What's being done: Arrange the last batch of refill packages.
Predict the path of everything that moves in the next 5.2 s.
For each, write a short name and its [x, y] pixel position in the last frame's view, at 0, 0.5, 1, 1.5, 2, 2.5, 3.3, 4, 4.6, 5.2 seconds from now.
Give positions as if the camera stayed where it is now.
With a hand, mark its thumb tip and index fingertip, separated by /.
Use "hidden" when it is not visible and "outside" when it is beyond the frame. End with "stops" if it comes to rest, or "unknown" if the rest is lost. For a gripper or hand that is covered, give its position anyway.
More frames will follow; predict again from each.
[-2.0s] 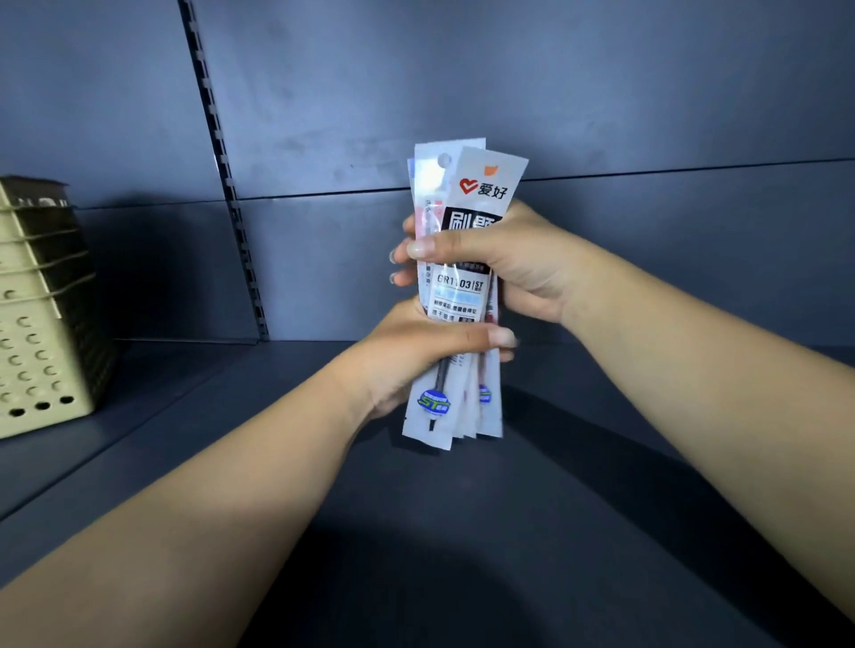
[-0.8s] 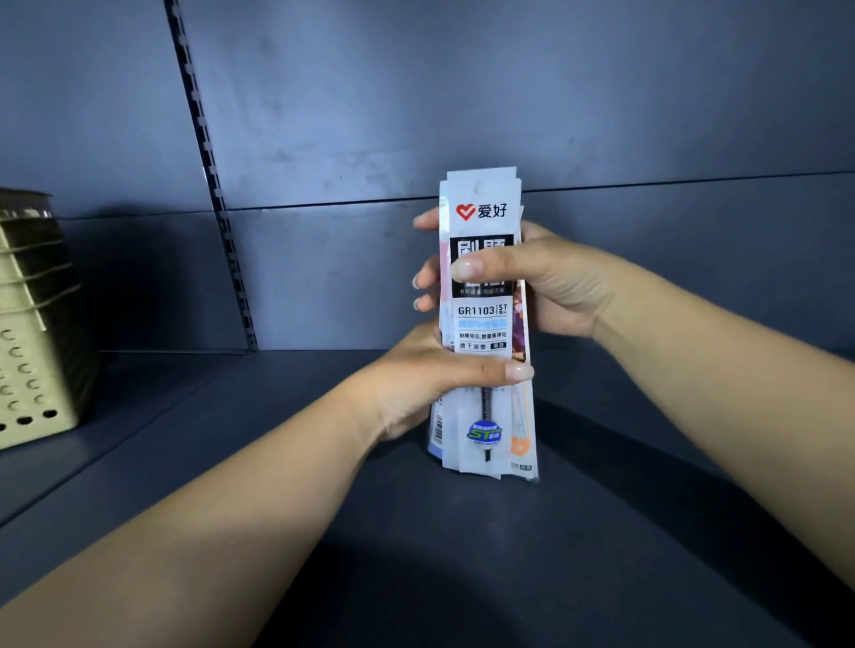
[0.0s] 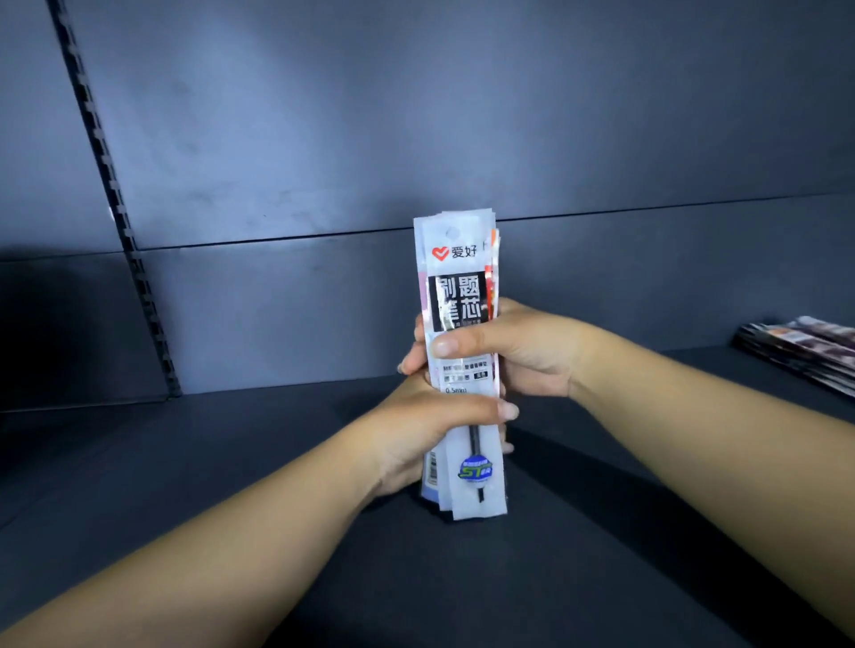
bunch of white pen refill packages: [461, 363] [823, 334] [834, 355] outside outside [850, 354] outside outside outside outside
pile of colorful pen refill packages: [804, 353] [804, 353] [804, 353] [824, 381] [807, 352] [803, 368] [840, 380] outside outside outside
left hand: [520, 417]/[517, 397] outside outside outside outside outside outside outside outside outside
right hand: [430, 371]/[417, 344] outside/[847, 322] outside outside outside/[820, 318] outside/[848, 341] outside outside outside outside

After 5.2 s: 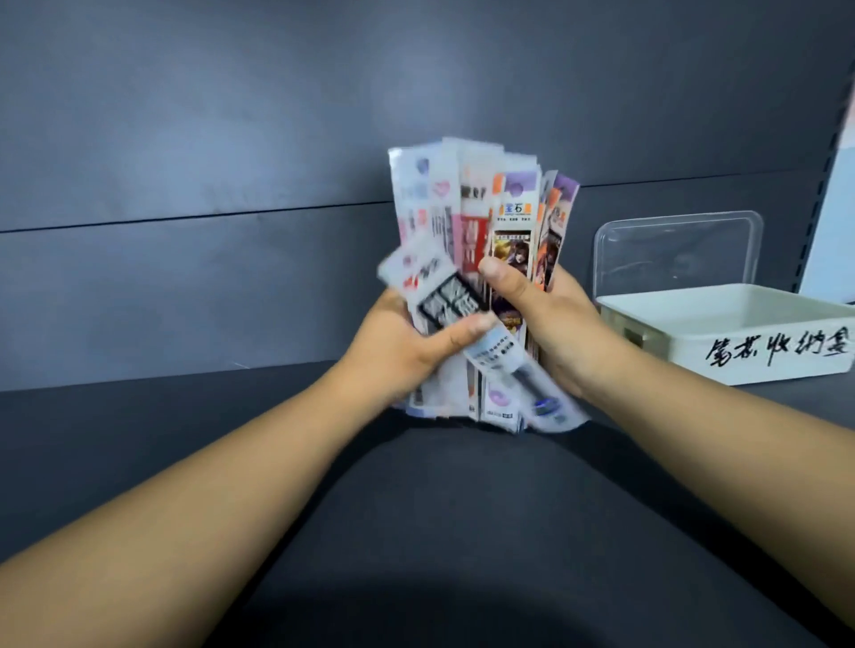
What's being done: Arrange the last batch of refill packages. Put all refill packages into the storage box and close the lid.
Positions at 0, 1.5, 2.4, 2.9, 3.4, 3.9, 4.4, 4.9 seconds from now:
bunch of white pen refill packages: [445, 283] [433, 314] [427, 313] [425, 317] [468, 311] [464, 312] [527, 279] [774, 150]
pile of colorful pen refill packages: [521, 294] [506, 313] [486, 309] [491, 318] [501, 319] [500, 323] [569, 285] [819, 151]
left hand: [494, 322]/[479, 270] [471, 326]/[460, 273] [484, 345]/[471, 284] [488, 363]/[464, 284] [521, 377]/[493, 303] [516, 379]/[517, 323] [575, 330]/[588, 318] [810, 210]/[758, 213]
right hand: [484, 266]/[466, 245] [469, 277]/[461, 252] [489, 225]/[431, 231] [467, 276]/[459, 248] [455, 313]/[437, 281] [443, 327]/[430, 288] [503, 266]/[496, 243] [744, 157]/[748, 134]

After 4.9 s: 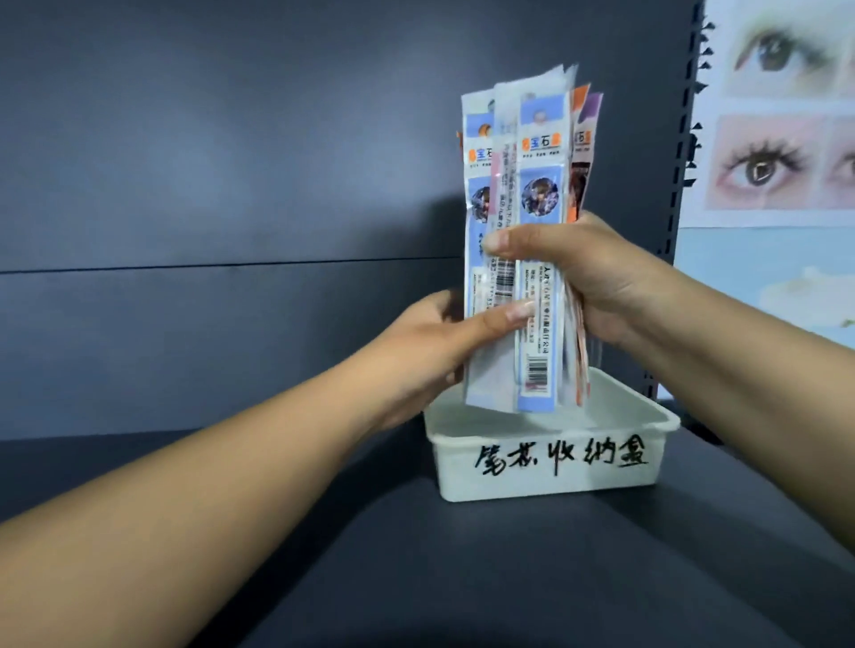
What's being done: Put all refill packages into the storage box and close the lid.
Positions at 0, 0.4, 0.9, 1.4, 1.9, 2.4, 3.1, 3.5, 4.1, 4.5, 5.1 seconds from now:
bunch of white pen refill packages: [508, 243] [542, 313] [558, 405] [558, 429] [550, 431] [545, 431] [532, 428] [556, 429] [537, 437] [542, 433] [535, 435]
pile of colorful pen refill packages: [550, 247] [577, 304] [562, 381] [560, 407] [553, 412] [559, 406] [544, 402] [550, 406] [542, 418] [552, 409] [535, 413]
left hand: [538, 312]/[529, 305] [461, 395]/[464, 373] [457, 400]/[420, 349] [461, 402]/[468, 363] [452, 419]/[489, 402] [480, 418]/[501, 393] [481, 402]/[484, 361] [524, 429]/[533, 367] [500, 438]/[522, 426] [503, 415]/[525, 395] [495, 433]/[495, 395]
right hand: [476, 249]/[470, 226] [518, 324]/[513, 301] [565, 425]/[523, 434] [571, 461]/[534, 467] [517, 373]/[507, 384] [613, 376]/[595, 388] [585, 399]/[551, 390] [570, 381]/[560, 393] [553, 412]/[543, 400] [560, 368]/[539, 370] [565, 425]/[529, 399]

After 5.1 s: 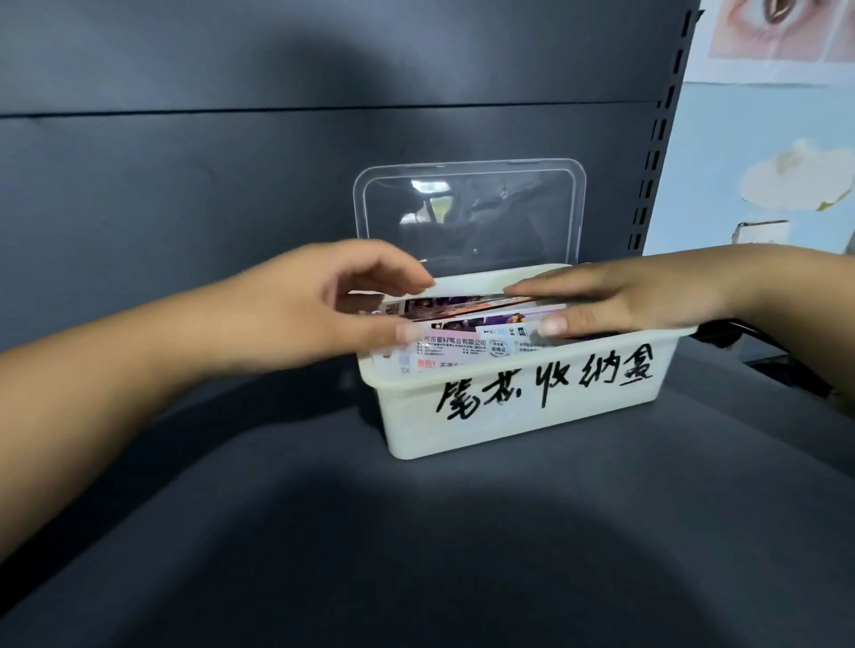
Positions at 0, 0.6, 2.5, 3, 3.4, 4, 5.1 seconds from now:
bunch of white pen refill packages: [494, 343] [501, 340] [517, 331] stops
clear plastic lid: [470, 231] [470, 231] [470, 231] [477, 229] [510, 167] [541, 297] [527, 308]
left hand: [440, 343]/[440, 293] [438, 370]/[436, 369] [389, 260]/[411, 335] [381, 153]/[388, 186] [374, 141]/[374, 161] [442, 369]/[461, 355] [426, 381]/[407, 364]
right hand: [533, 328]/[487, 300] [554, 333]/[505, 329] [527, 187]/[508, 243] [577, 147]/[567, 166] [662, 112]/[637, 136] [672, 310]/[682, 296] [668, 338]/[633, 322]

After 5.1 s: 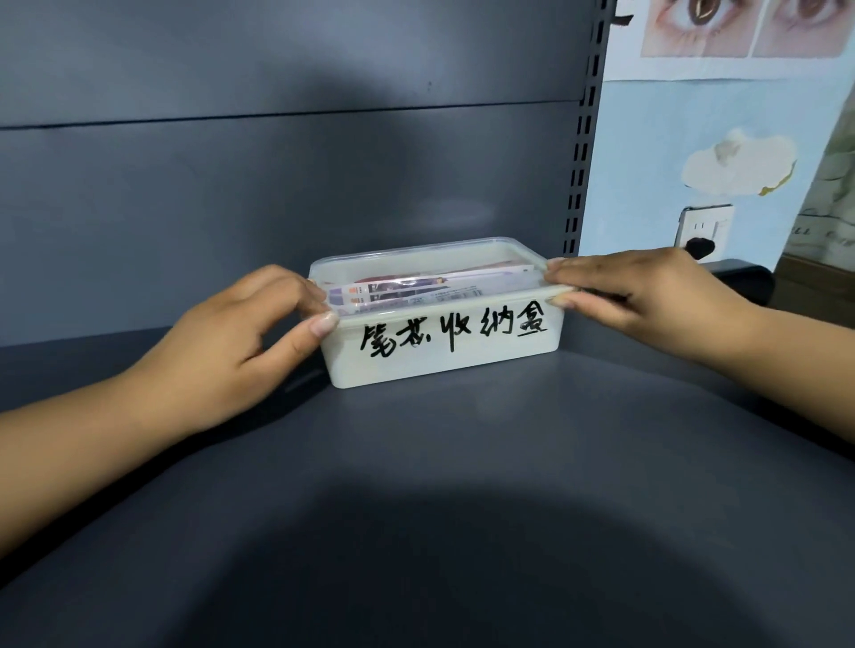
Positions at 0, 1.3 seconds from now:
left hand: [331, 319]/[336, 316] [334, 257]/[343, 275]
right hand: [547, 295]/[541, 288] [485, 241]/[484, 255]

